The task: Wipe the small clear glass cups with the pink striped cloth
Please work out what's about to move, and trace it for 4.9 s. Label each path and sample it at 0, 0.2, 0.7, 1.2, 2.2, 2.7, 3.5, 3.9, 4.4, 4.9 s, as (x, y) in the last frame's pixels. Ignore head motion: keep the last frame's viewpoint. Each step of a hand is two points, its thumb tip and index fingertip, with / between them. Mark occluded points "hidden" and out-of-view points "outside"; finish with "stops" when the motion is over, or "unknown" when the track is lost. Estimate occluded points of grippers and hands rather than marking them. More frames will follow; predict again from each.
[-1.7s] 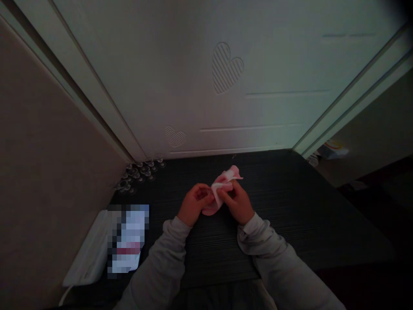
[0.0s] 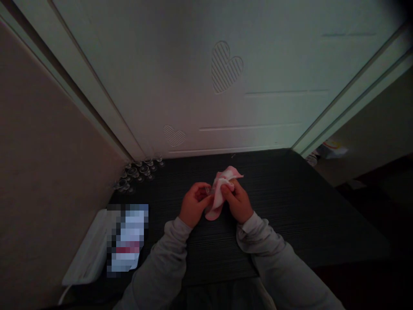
pink and white striped cloth: (221, 189) (220, 188) (219, 187) (220, 188) (221, 190) (221, 190) (221, 188) (219, 188) (215, 202) (221, 191)
left hand: (211, 189)/(211, 186) (209, 188)/(210, 184) (205, 185)/(209, 186) (208, 186)/(210, 186) (210, 190)/(212, 186) (208, 189)/(210, 185) (213, 194)/(214, 190) (207, 189)/(208, 184) (205, 189)/(209, 189) (195, 180)/(200, 180)
right hand: (221, 187)/(221, 191) (223, 185)/(223, 190) (217, 190)/(218, 190) (218, 188)/(222, 192) (217, 189)/(221, 190) (222, 185)/(226, 193) (222, 184)/(225, 192) (217, 187)/(222, 191) (219, 187)/(210, 189) (231, 174)/(222, 176)

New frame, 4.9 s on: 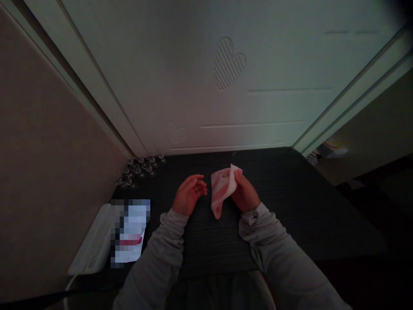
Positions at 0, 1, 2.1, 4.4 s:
pink and white striped cloth: (223, 187) (215, 193) (211, 187) hidden
small clear stemmed glass cup: (203, 184) (212, 189) (207, 187) hidden
left hand: (197, 176)/(202, 176) (210, 184)/(212, 182) (207, 182)/(209, 184) unknown
right hand: (233, 170)/(224, 173) (216, 180)/(214, 175) (215, 181)/(211, 182) unknown

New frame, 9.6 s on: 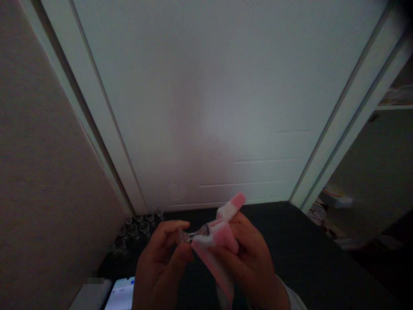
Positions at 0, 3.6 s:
pink and white striped cloth: (220, 239) (220, 250)
small clear stemmed glass cup: (195, 234) (192, 257)
left hand: (191, 237)/(190, 229) (173, 271)/(184, 248)
right hand: (207, 238)/(209, 247) (212, 263)/(204, 270)

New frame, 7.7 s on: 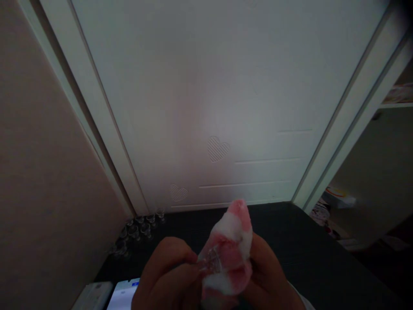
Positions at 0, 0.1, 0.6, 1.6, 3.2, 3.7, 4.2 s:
pink and white striped cloth: (228, 254) (228, 254) (229, 255) (226, 241) hidden (234, 260) (223, 242)
small clear stemmed glass cup: (207, 264) (208, 264) (203, 262) (207, 254) hidden (215, 243) (213, 239)
right hand: (223, 270)/(214, 269) (223, 270)/(214, 267) (226, 271)/(218, 275) (216, 241)/(216, 237) unknown

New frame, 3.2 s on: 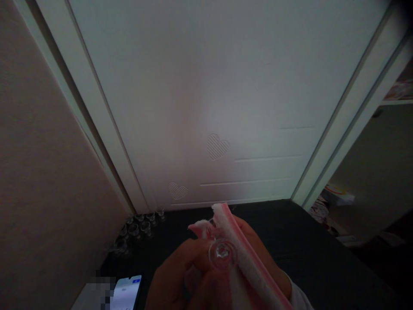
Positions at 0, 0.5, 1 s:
pink and white striped cloth: hidden (235, 258) (224, 240)

